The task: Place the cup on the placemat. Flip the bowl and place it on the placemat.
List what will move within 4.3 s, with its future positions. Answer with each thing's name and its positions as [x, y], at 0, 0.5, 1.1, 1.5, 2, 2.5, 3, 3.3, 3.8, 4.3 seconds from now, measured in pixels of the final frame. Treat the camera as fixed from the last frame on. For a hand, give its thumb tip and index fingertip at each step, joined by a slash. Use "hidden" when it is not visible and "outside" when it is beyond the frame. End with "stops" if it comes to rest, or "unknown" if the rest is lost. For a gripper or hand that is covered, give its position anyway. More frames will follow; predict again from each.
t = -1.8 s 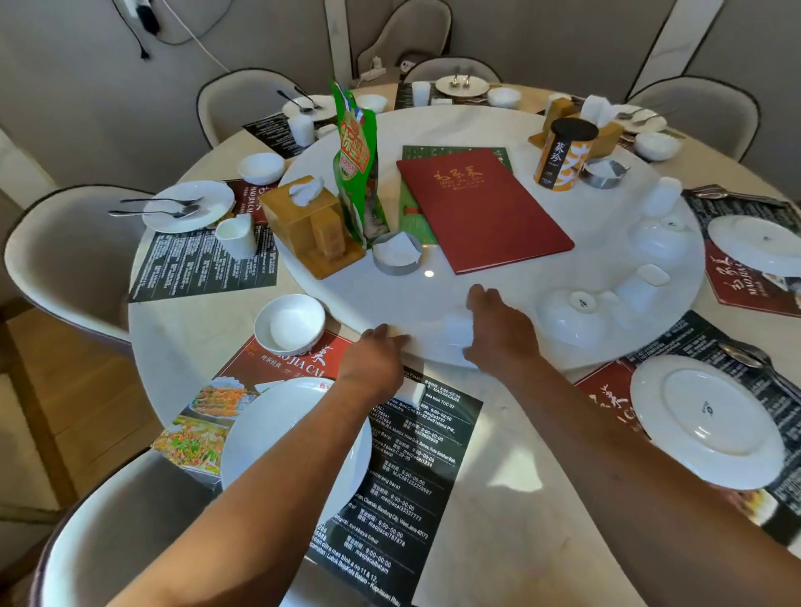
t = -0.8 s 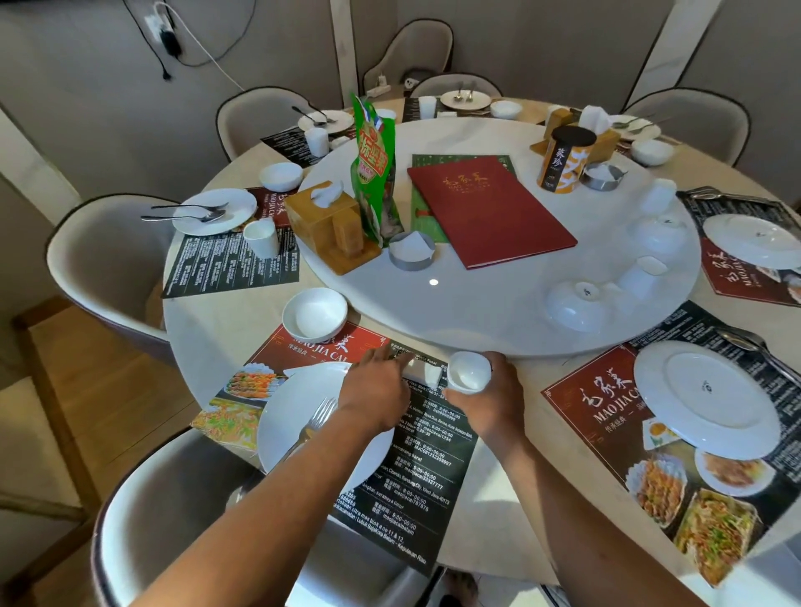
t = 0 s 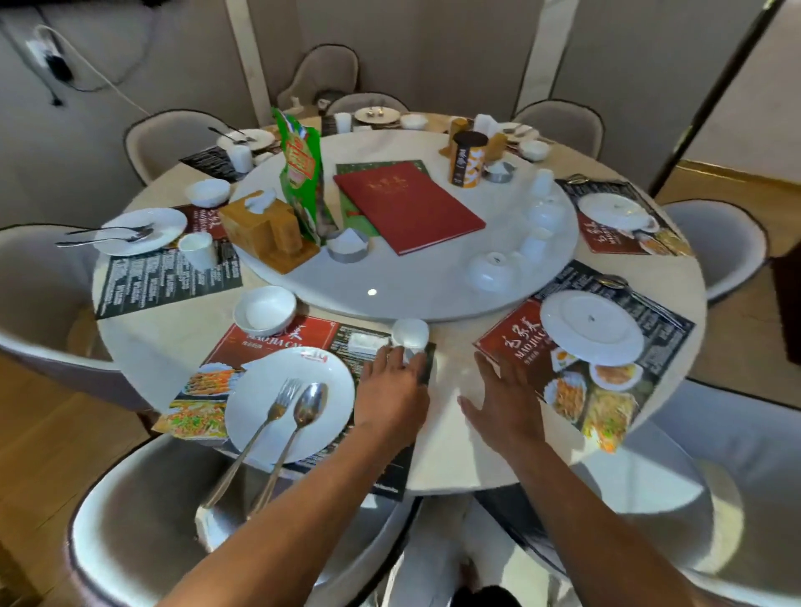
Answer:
small white bowl: [493, 270] [493, 270] [493, 270] [499, 268] [493, 280] [519, 312] [516, 332] [512, 331] [514, 329] [535, 324]
left hand: [422, 383]/[420, 349] [513, 357]/[505, 329] [519, 307]/[507, 264] [527, 293]/[502, 256] [512, 313]/[512, 276] [510, 304]/[499, 286] [506, 334]/[490, 329] [498, 335]/[483, 329] [498, 340]/[485, 324] [542, 321]/[527, 299]
right hand: [459, 394]/[481, 351] [545, 359]/[557, 327] [554, 307]/[550, 285] [542, 288]/[535, 273] [550, 294]/[543, 279] [573, 349]/[570, 326] [580, 358]/[583, 324] [579, 359]/[582, 324] [580, 359]/[582, 324] [597, 350]/[598, 324]

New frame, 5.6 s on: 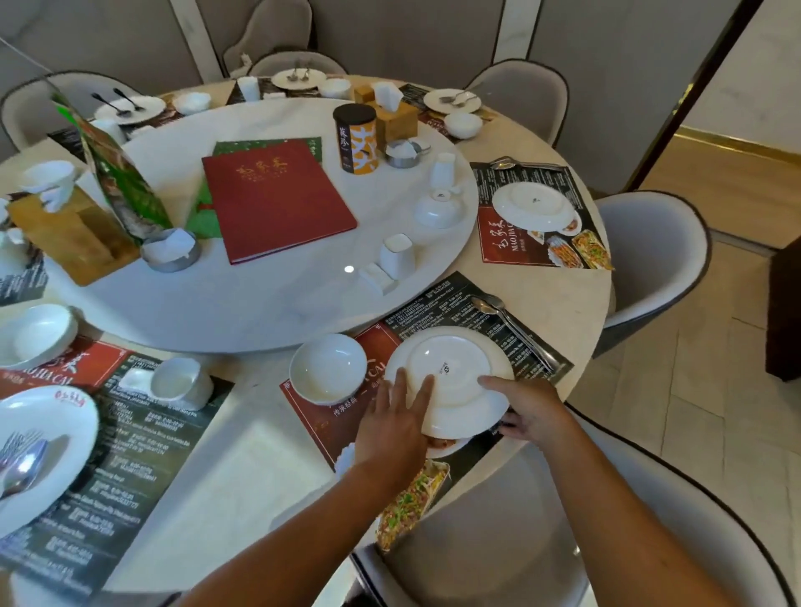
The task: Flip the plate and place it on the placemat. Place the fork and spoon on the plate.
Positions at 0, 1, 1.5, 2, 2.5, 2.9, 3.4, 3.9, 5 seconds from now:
white plate with red logo: [449, 380] [454, 401] [444, 404] [441, 401] [445, 402] [443, 400] [443, 403] stops
metal fork: [518, 327] [518, 327] [518, 327] [518, 327] [518, 327] [518, 327] [518, 327] [518, 327] [518, 305]
left hand: [433, 434]/[429, 371] [410, 402]/[413, 415] [401, 420]/[393, 438] [403, 426]/[392, 437] [410, 430]/[393, 446] [415, 427]/[391, 440] [425, 425]/[387, 439] [526, 369]/[498, 353] [527, 346]/[525, 349]
right hand: [476, 384]/[495, 390] [514, 421]/[499, 400] [505, 404]/[492, 391] [501, 394]/[482, 378] [512, 403]/[490, 380] [512, 408]/[481, 374] [513, 392]/[503, 357] [559, 349]/[548, 327] [576, 354]/[556, 331]

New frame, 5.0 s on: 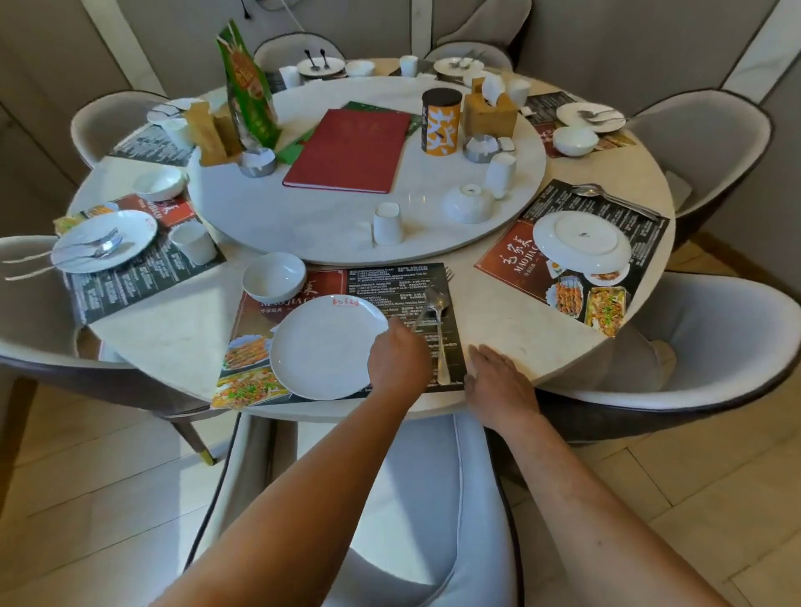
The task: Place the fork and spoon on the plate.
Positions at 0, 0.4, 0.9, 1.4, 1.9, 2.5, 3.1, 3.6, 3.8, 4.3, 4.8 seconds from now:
metal fork: [431, 298] [309, 342] [311, 354] [311, 373] stops
metal spoon: [441, 335] [441, 335] [441, 335] [441, 335] [440, 319] [426, 323] [342, 359] stops
left hand: [409, 333]/[410, 336] [302, 383]/[305, 369] [305, 391]/[309, 374] [319, 385]/[300, 367] [451, 350]/[434, 350] [415, 351]/[414, 358] [323, 398]/[334, 397] [334, 401]/[340, 402] [339, 400]/[343, 403] [336, 392]/[339, 396] [343, 395]/[333, 394]
right hand: [468, 375]/[469, 347] [399, 398]/[396, 370] [405, 402]/[396, 365] [415, 375]/[413, 354] [472, 391]/[465, 366] [473, 397]/[463, 363] [419, 398]/[419, 365] [421, 409]/[418, 364] [421, 410]/[417, 364] [427, 415]/[417, 373] [434, 424]/[418, 383]

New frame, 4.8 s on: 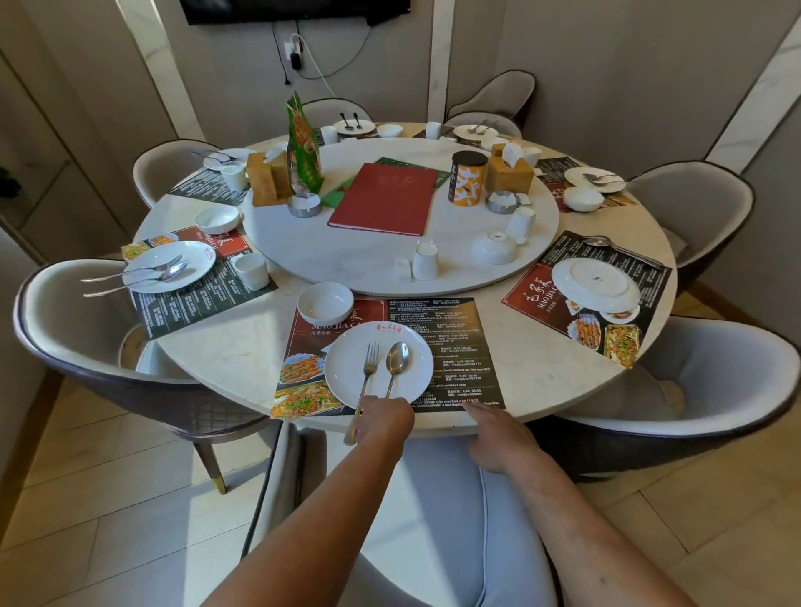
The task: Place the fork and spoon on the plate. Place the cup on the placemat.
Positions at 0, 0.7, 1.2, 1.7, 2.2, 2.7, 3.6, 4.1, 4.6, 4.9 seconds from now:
metal spoon: [393, 372] [392, 392] stops
white chopstick rest: [403, 269] [403, 269] [403, 269] [403, 269] [405, 271] [420, 292] [432, 307] [425, 308] stops
small white cup: [425, 260] [425, 260] [425, 260] [425, 260] [425, 260] [425, 260] [442, 265] [451, 267] [460, 298] [458, 298]
left hand: [395, 406]/[382, 408] [431, 387]/[397, 380] [464, 319]/[438, 297] [418, 271]/[400, 268] [402, 281]/[400, 250] [436, 292]/[402, 291] [431, 290]/[398, 283] [439, 306]/[408, 288] [446, 323]/[418, 309] [446, 323]/[417, 308]
right hand: [477, 437]/[460, 400] [503, 376]/[489, 350] [493, 329]/[490, 300] [460, 289]/[454, 275] [460, 289]/[452, 277] [461, 290]/[453, 275] [443, 264]/[410, 243] [455, 279]/[451, 249] [467, 313]/[462, 285] [464, 313]/[457, 286]

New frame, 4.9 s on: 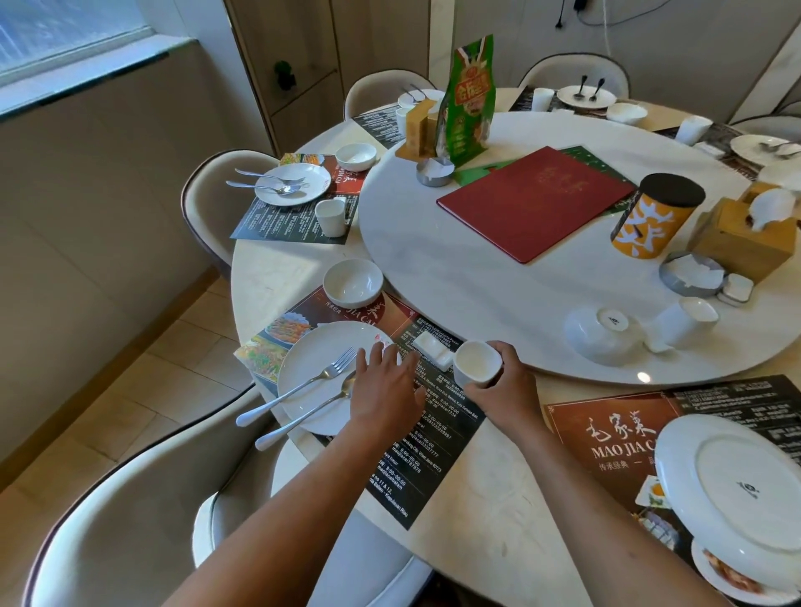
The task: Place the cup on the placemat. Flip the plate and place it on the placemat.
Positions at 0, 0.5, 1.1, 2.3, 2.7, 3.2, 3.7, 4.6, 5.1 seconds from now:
white plate with red logo: [737, 497] [737, 497] [737, 497] [752, 500] [799, 500] [748, 501] [760, 527] [772, 539] [775, 546]
left hand: [428, 383]/[414, 345] [436, 394]/[419, 345] [583, 538]/[565, 454] [783, 604]/[752, 503] [800, 551]/[775, 491] [720, 528]/[691, 521] [703, 525]/[666, 526] [692, 541]/[676, 475] [684, 463]/[663, 415]
right hand: [461, 387]/[482, 350] [471, 391]/[507, 340] [617, 547]/[655, 491] outside outside outside outside outside [800, 471]/[796, 432]

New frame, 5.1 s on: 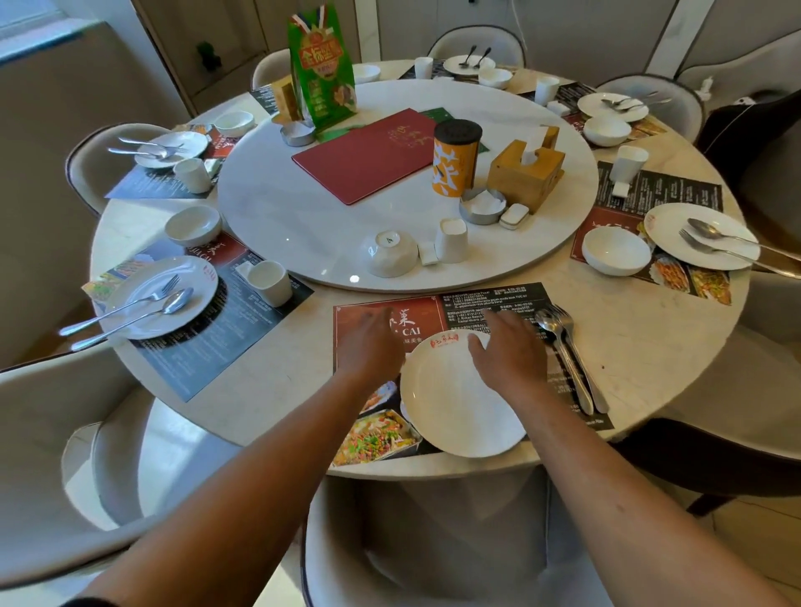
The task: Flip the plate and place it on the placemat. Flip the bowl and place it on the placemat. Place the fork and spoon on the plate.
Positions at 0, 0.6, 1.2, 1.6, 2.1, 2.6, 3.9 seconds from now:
small white bowl: [390, 253] [398, 253] [387, 270] [369, 324] stops
metal fork: [581, 355] [581, 355] [581, 355] [581, 355] [581, 355] [581, 355] [581, 327]
left hand: [394, 334]/[390, 302] [400, 290]/[399, 226] [363, 271]/[364, 251] [341, 333]/[336, 322] [335, 326]/[331, 325] [349, 316]/[333, 297] [458, 390]/[440, 349]
right hand: [472, 332]/[486, 307] [417, 314]/[432, 275] [419, 315]/[431, 280] [414, 323]/[426, 291] [414, 316]/[422, 287] [420, 317]/[428, 291] [595, 354]/[594, 355]

